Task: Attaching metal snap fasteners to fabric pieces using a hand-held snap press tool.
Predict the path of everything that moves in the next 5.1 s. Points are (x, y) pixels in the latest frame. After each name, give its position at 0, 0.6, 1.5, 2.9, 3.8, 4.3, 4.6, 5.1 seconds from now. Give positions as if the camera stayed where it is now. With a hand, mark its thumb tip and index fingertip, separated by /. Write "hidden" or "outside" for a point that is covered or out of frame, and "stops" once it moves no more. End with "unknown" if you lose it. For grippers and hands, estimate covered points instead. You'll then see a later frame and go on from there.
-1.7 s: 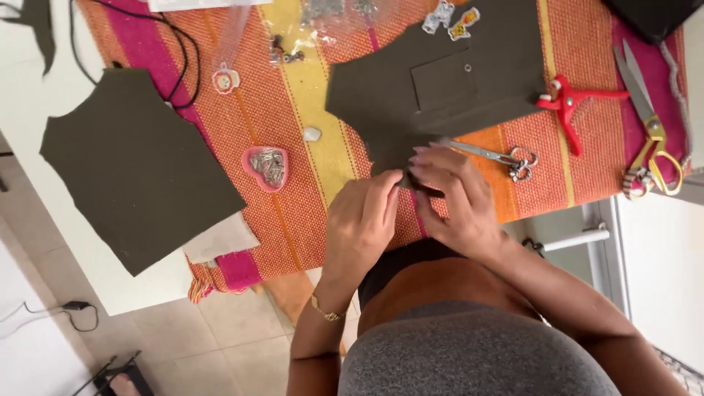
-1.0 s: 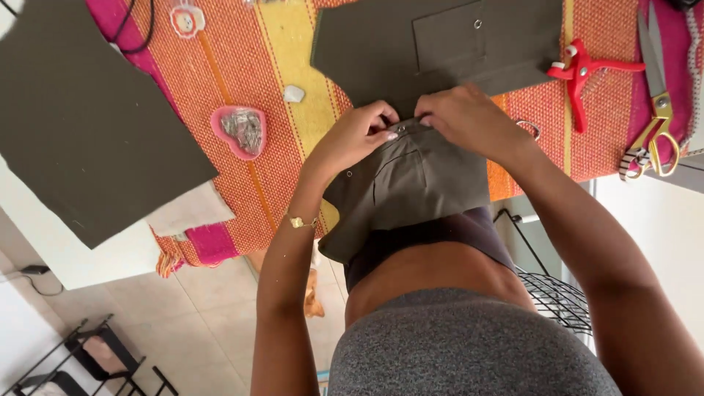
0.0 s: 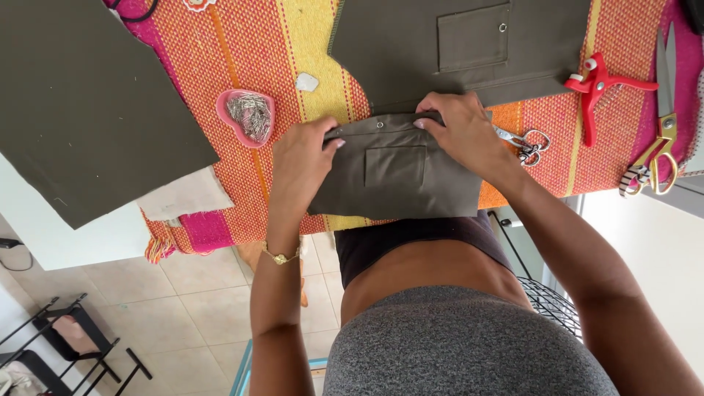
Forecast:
olive fabric panel with pocket: (396, 171) (415, 183) (408, 197) (421, 198) (495, 173) (493, 167) (485, 169) (499, 179)
left hand: (342, 144)/(339, 137) (366, 194)/(365, 193) (442, 268)/(459, 251) (458, 268)/(487, 264) (515, 231)/(530, 243) (505, 253)/(509, 260) (511, 263)/(516, 267) (516, 266)/(524, 265)
right hand: (423, 124)/(420, 116) (423, 127)/(429, 125) (467, 236)/(466, 240) (479, 241)/(479, 240) (509, 229)/(495, 211) (546, 254)/(540, 246) (531, 250)/(526, 245) (520, 251)/(532, 245)

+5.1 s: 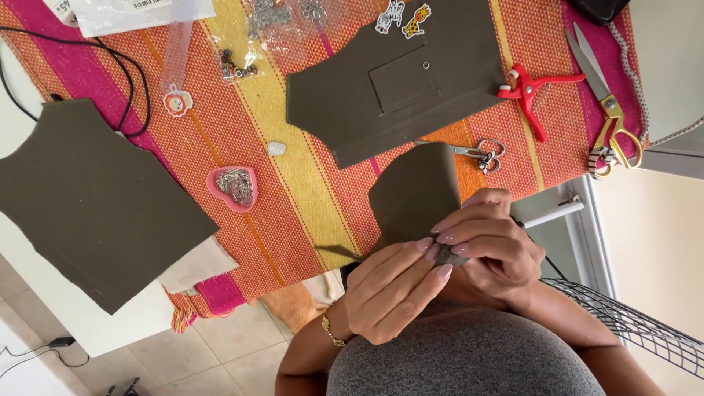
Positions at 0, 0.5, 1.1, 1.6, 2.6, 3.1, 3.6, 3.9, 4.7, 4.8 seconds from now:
olive fabric panel with pocket: (416, 198) (415, 199) (439, 189) (428, 190) (401, 197) (442, 207) (413, 265) (405, 276) (385, 258) (385, 261)
small silver scissors: (471, 153) (471, 153) (471, 153) (471, 153) (471, 153) (471, 153) (471, 153) (463, 157) (411, 258) (408, 260)
left hand: (445, 270)/(448, 267) (448, 282)/(452, 278) (452, 272)/(440, 272) (435, 264)/(432, 263) (398, 261)/(401, 265) (378, 223)/(371, 235) (368, 218)/(354, 231) (367, 222)/(359, 233) (361, 232)/(346, 247) (363, 232)/(344, 247)
right hand: (454, 256)/(461, 248) (470, 259)/(459, 255) (470, 268)/(465, 271) (461, 262)/(454, 253) (416, 256)/(416, 269) (399, 260)/(389, 259) (511, 189)/(535, 197) (468, 159)/(477, 145) (418, 276)/(427, 303) (415, 277)/(428, 305)

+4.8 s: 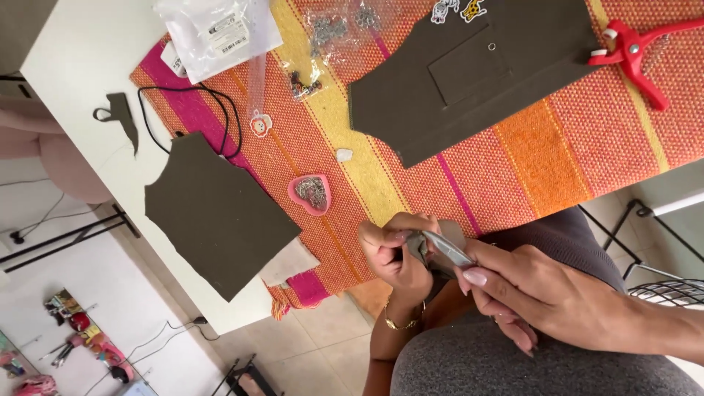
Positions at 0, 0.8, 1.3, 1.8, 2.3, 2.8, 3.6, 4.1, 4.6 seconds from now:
olive fabric panel with pocket: (438, 257) (441, 252) (445, 244) (442, 246) (441, 243) (424, 246) (433, 253) (423, 257) (380, 258)
small silver scissors: (460, 257) (453, 250) (466, 257) (464, 256) (467, 261) (470, 266) (505, 170) (531, 160) (531, 160)
left hand: (413, 228)/(396, 244) (410, 237)/(398, 248) (409, 241)/(403, 252) (407, 243)/(407, 253) (409, 250)/(408, 257) (432, 250)/(419, 261) (392, 219)/(382, 236) (389, 205)/(382, 214) (339, 217)/(339, 222)
right hand: (467, 275)/(486, 304) (466, 283)/(437, 243) (471, 285)/(494, 315) (472, 283)/(502, 315) (473, 288)/(512, 318) (493, 294)/(500, 310) (534, 208)/(511, 178) (507, 72)/(507, 75) outside

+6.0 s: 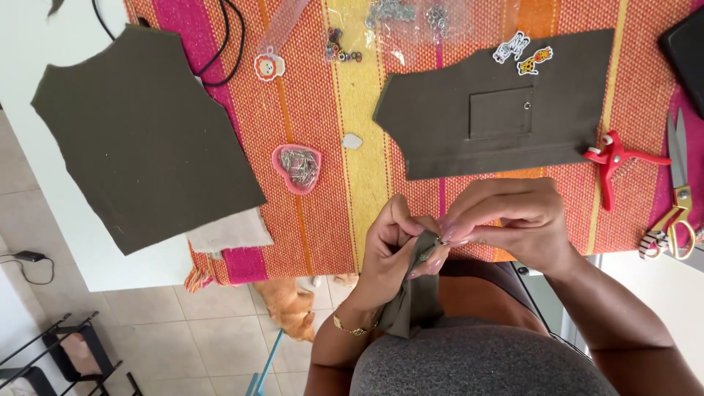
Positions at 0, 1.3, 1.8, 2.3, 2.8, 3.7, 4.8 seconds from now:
olive fabric panel with pocket: (411, 288) (432, 308) (434, 305) (436, 308) (437, 310) (434, 308) (444, 310)
small metal snap fastener: (440, 240) (454, 257) (457, 260) (459, 256) (460, 262) hidden (465, 273)
left hand: (427, 237)/(412, 231) (442, 255)/(426, 249) (436, 256)/(419, 255) (439, 255)/(423, 254) (442, 257)/(425, 256) (435, 252)/(423, 253) (450, 267)/(434, 270)
right hand: (446, 242)/(451, 237) (461, 262)/(460, 252) (466, 267)/(467, 262) (467, 263)/(477, 241) (470, 264)/(490, 219) (459, 278)/(471, 259) (474, 275)/(487, 247)

